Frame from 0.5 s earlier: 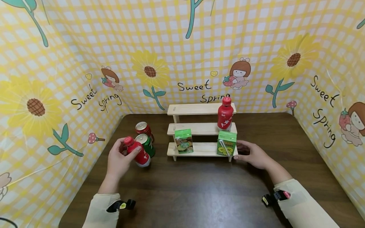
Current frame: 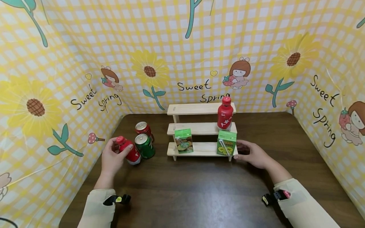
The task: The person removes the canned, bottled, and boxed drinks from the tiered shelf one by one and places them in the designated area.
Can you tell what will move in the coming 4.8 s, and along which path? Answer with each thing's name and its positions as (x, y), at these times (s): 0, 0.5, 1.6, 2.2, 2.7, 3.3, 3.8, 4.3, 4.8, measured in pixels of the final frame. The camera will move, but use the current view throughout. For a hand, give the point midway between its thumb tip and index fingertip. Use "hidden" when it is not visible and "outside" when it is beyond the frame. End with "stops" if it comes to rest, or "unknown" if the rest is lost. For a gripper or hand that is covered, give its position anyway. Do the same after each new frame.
red drink bottle: (129, 151) (127, 144) (129, 139) (129, 139) (132, 138) stops
left hand: (123, 141) (121, 135) (124, 131) (120, 129) (119, 123) (132, 117) (146, 114) (161, 112) (172, 110)

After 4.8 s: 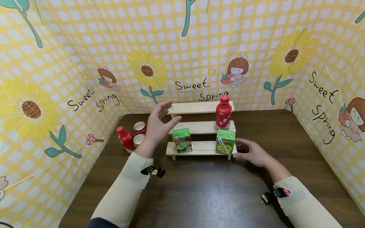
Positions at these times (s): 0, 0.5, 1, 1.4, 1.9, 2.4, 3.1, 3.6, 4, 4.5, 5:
red drink bottle: (224, 113) (224, 113) (224, 113) (224, 113) (224, 113) (224, 113) (223, 112) (217, 112) (207, 112) (197, 111) (182, 108)
left hand: (170, 110) (179, 108) (189, 107) (199, 107) (208, 106) (216, 104) (220, 106) (213, 105) (204, 105) (191, 104) (176, 101)

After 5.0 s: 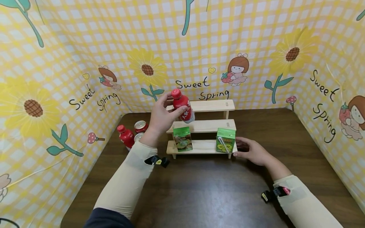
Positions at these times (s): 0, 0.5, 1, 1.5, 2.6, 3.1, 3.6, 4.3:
red drink bottle: (182, 106) (166, 106) (155, 113) (150, 122) (145, 144) (140, 149) (129, 154) (123, 153)
left hand: (176, 100) (159, 100) (148, 105) (142, 115) (139, 137) (133, 142) (122, 147) (117, 146)

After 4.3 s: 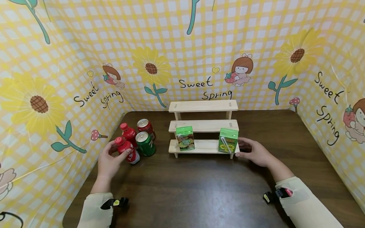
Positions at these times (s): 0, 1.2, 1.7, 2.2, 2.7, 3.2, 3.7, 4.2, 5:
left hand: (120, 144) (118, 142) (110, 138) (125, 134) (147, 131) (160, 129) (169, 130) (175, 132) (178, 132)

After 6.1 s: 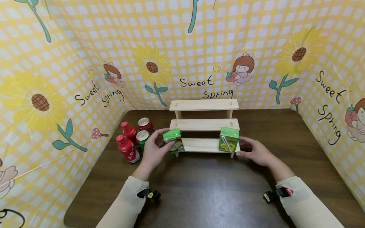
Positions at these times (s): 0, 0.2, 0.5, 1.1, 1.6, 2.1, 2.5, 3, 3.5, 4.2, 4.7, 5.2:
green and brown drink carton: (174, 141) (170, 143) (164, 144) (157, 146) (155, 150) stops
left hand: (166, 135) (162, 137) (156, 138) (147, 140) (147, 144) (148, 146) (149, 146) (149, 146) (147, 141) (157, 133) (170, 131) (188, 131)

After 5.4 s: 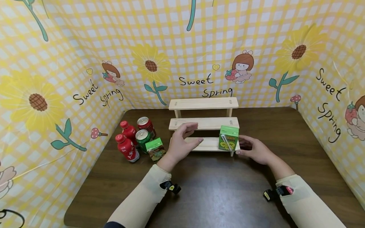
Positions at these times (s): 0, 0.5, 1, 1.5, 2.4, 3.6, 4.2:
green drink carton with straw: (229, 139) (229, 139) (229, 139) (229, 138) (229, 139) (211, 139) (199, 142)
left hand: (193, 131) (205, 130) (215, 131) (222, 132) (224, 132) (206, 132) (194, 135)

